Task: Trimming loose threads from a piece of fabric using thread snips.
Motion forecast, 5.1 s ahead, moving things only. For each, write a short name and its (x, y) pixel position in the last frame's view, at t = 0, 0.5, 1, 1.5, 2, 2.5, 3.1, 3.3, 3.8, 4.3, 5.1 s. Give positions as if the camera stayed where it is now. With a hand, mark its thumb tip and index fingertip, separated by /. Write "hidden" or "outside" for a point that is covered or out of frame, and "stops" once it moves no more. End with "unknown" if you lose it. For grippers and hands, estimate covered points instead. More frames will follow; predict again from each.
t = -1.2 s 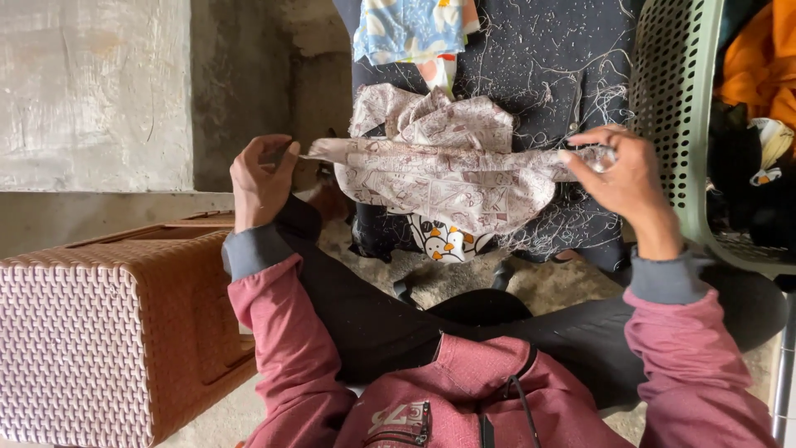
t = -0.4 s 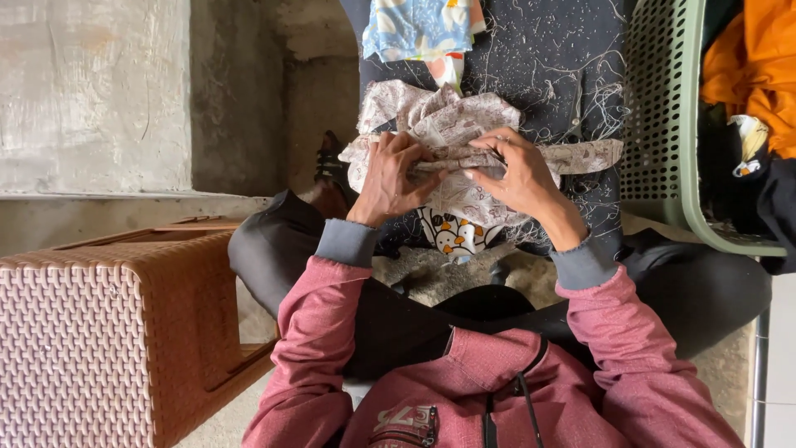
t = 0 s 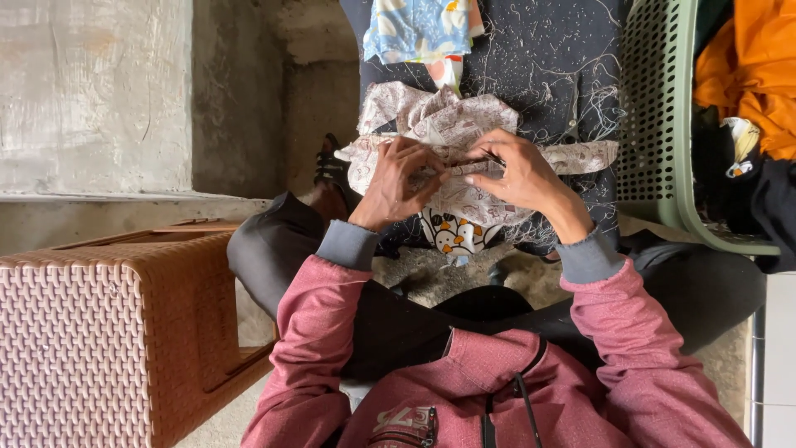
pale pink patterned fabric garment: (450, 143) (439, 153) (455, 145) (454, 142) (442, 140) (435, 134) (445, 133) (446, 131) (445, 138) (447, 141) (444, 145)
black metal thread snips: hidden (594, 196) (674, 224) (629, 223) (593, 232) (625, 224) (600, 228) (621, 228) (661, 226) (660, 228) (633, 223)
left hand: (442, 181)/(440, 175) (477, 165)/(485, 173) (546, 203)/(507, 220) (547, 237)/(469, 215) (545, 231)/(470, 201) (539, 227)/(459, 191) (516, 237)/(505, 195) (513, 232)/(516, 186) (527, 211)/(491, 198) (535, 226)/(495, 221) (545, 235)/(493, 204)
right hand: (473, 178)/(474, 162) (520, 211)/(536, 197) (575, 218)/(590, 207) (666, 235)/(624, 186) (581, 242)/(552, 205) (571, 269)/(550, 194) (539, 261)/(543, 253) (554, 247)/(556, 249) (572, 233)/(586, 230) (566, 234)/(562, 215) (551, 213)/(570, 215)

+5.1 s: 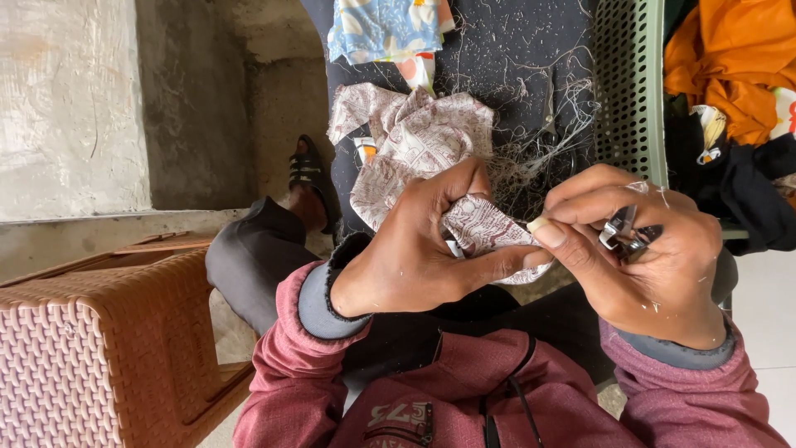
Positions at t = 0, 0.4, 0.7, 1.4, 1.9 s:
pale pink patterned fabric garment: (420, 152) (422, 153) (424, 138) (444, 141) (433, 141)
black metal thread snips: (627, 234) (656, 208) (692, 190) (723, 200) (567, 214)
left hand: (536, 253)/(478, 219) (532, 277)/(496, 214) (474, 212)/(451, 224) (481, 192)/(439, 180) (491, 229)/(482, 211)
right hand: (539, 224)/(560, 224) (580, 200)/(588, 211) (623, 193)/(612, 190) (649, 199)/(646, 194) (500, 241)/(499, 228)

